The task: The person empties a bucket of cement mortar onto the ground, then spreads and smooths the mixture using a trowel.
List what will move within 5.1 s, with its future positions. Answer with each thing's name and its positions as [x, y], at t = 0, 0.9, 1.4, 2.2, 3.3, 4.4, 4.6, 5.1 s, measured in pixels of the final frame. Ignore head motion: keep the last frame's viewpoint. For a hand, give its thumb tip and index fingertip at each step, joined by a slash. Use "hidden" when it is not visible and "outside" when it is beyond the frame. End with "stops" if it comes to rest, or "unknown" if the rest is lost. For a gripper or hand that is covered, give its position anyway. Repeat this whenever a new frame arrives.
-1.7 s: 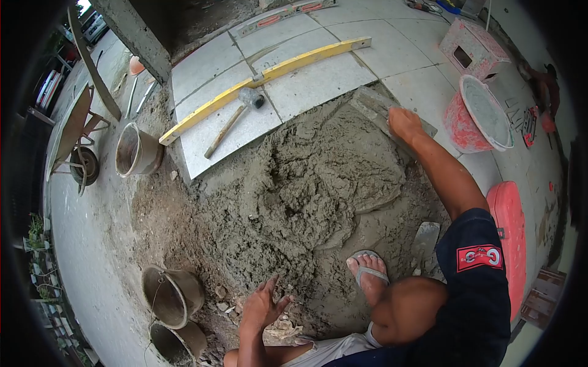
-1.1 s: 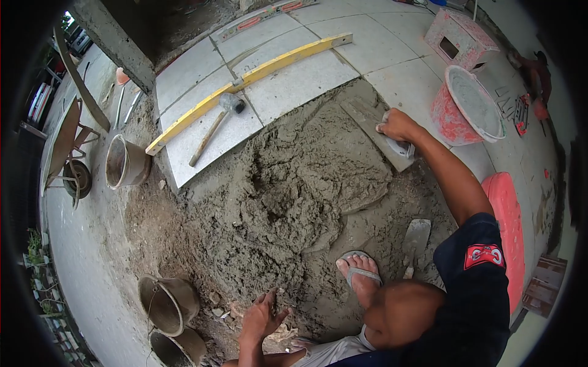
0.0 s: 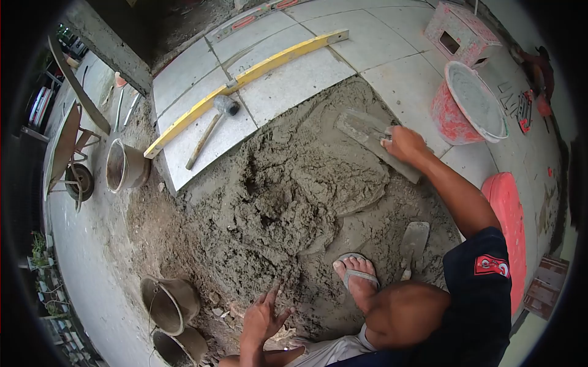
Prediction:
long rectangular finishing trowel: [379, 145] [372, 177] [375, 172] [383, 167] [390, 154] [391, 148] [383, 149] [334, 188]
left hand: [291, 310]/[275, 286] [283, 320]/[266, 298] [288, 317]/[271, 297] [286, 317]/[268, 297] [287, 313]/[268, 293] [284, 313]/[267, 293] [292, 310]/[275, 290] [282, 307]/[263, 287]
right hand: [386, 142]/[393, 139] [376, 171]/[379, 180] [377, 153]/[383, 162] [391, 158]/[392, 169] [395, 154]/[401, 152] [392, 140]/[399, 150] [381, 145]/[394, 152] [338, 189]/[344, 193]

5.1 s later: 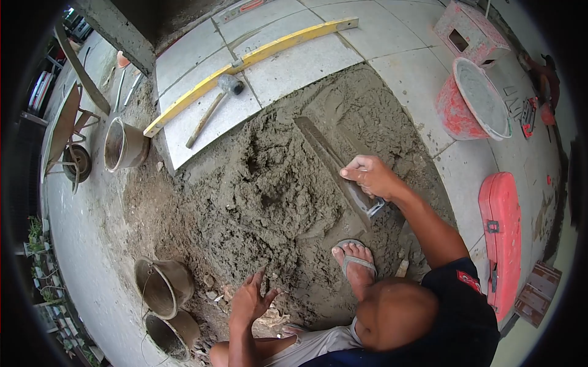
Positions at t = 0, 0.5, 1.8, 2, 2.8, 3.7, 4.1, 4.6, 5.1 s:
long rectangular finishing trowel: [338, 170] [365, 155] [305, 154] [326, 183] [341, 240] [424, 187] [384, 201] [412, 195] [321, 165]
left hand: [278, 291]/[260, 270] [274, 288]/[257, 267] [286, 300]/[270, 276] [278, 302]/[259, 276] [291, 330]/[275, 298] [281, 329]/[260, 304] [298, 316]/[280, 292] [290, 320]/[268, 295] [304, 312]/[285, 287]
right hand: [343, 171]/[348, 176] [372, 151]/[376, 159] [304, 154]/[311, 147] [329, 180]/[333, 170] [351, 254]/[359, 238] [428, 188]/[433, 189] [387, 215]/[391, 211] [418, 197]/[424, 188] [322, 161]/[322, 165]

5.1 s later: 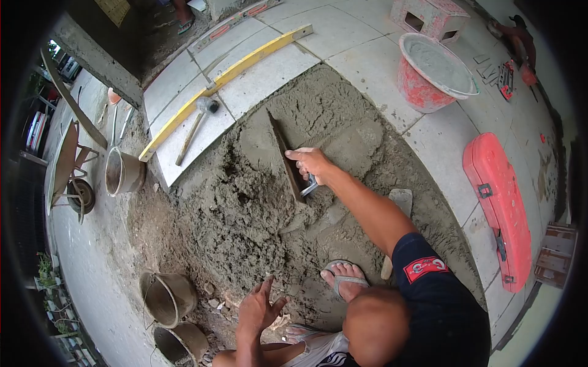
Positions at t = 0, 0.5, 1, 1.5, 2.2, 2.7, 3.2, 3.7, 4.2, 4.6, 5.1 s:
long rectangular finishing trowel: [287, 158] [360, 148] [379, 148] [390, 148] [356, 150] [384, 150] [369, 135] [378, 140] [408, 168] [348, 174] [346, 100]
left hand: [289, 299]/[269, 277] [288, 299]/[268, 278] [284, 301]/[264, 277] [280, 307]/[259, 284] [276, 307]/[256, 286] [278, 303]/[259, 282] [277, 304]/[259, 281] [273, 305]/[255, 283] [271, 321]/[248, 301] [277, 317]/[256, 296] [281, 321]/[265, 302]
right hand: [286, 154]/[289, 158] [363, 141]/[362, 146] [381, 140]/[381, 145] [391, 145]/[392, 150] [362, 147]/[365, 155] [386, 143]/[389, 151] [367, 132]/[374, 124] [380, 146]/[386, 143] [410, 172]/[418, 161] [353, 176]/[357, 164] [347, 108]/[353, 103]

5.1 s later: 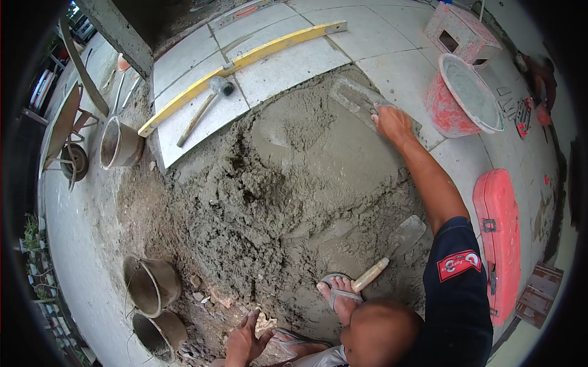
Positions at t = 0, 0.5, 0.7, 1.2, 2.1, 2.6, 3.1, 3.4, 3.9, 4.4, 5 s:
long rectangular finishing trowel: [375, 109] [323, 129] [321, 147] [313, 153] [280, 146] [314, 135] [306, 137] [311, 118] [319, 169] [356, 111] [280, 139]
left hand: [273, 331]/[258, 310] [278, 335]/[261, 315] [272, 331]/[254, 310] [279, 343]/[264, 322] [271, 337]/[250, 317] [278, 333]/[257, 313] [277, 337]/[258, 315] [270, 332]/[248, 311] [276, 343]/[258, 322] [268, 333]/[245, 315] [272, 341]/[252, 323]
right hand: [375, 117]/[381, 114] [322, 125]/[328, 117] [332, 150]/[335, 139] [322, 148]/[321, 149] [284, 138]/[294, 143] [317, 131]/[323, 119] [312, 143]/[314, 141] [313, 122]/[315, 124] [326, 168]/[329, 158] [356, 113]/[361, 110] [280, 130]/[290, 122]

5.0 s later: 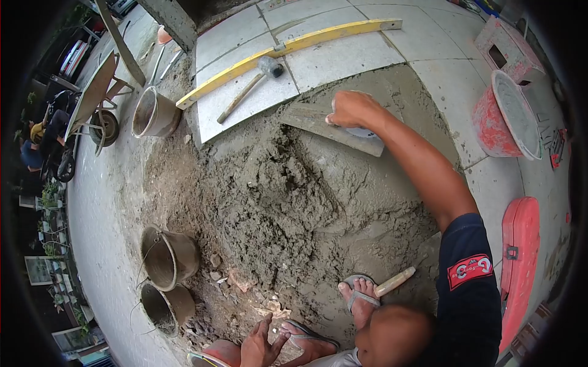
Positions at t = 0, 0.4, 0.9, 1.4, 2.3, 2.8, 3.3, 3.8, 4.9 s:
long rectangular finishing trowel: [332, 129] [339, 94] [404, 72] [437, 76] [466, 199] [428, 149] [419, 108] [376, 136] [347, 102]
left hand: [287, 335]/[269, 314] [289, 337]/[274, 316] [289, 325]/[274, 307] [289, 319]/[276, 301] [285, 315]/[267, 290] [284, 327]/[265, 301] [284, 329]/[269, 306] [282, 329]/[268, 308] [284, 334]/[266, 313]
right hand: [333, 120]/[343, 113] [335, 93]/[341, 80] [405, 67]/[415, 56] [432, 70]/[447, 69] [470, 196]/[478, 208] [431, 147]/[439, 146] [420, 105]/[428, 108] [381, 136]/[389, 131] [350, 97]/[359, 87]

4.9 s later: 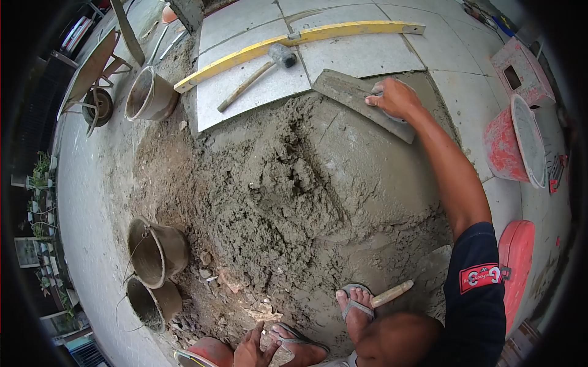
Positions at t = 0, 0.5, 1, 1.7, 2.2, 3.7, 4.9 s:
long rectangular finishing trowel: [365, 105] [377, 126] [394, 148] [439, 134] [441, 182] [435, 182] [395, 167]
left hand: [279, 343]/[261, 322] [280, 339]/[264, 317] [282, 343]/[266, 321] [279, 337]/[264, 314] [278, 342]/[264, 317] [285, 340]/[265, 314] [290, 335]/[272, 309]
right hand: [370, 100]/[379, 90] [380, 136]/[386, 129] [395, 151]/[394, 136] [442, 134]/[447, 134] [448, 189]/[454, 180] [445, 183]/[443, 194] [399, 180]/[406, 172]

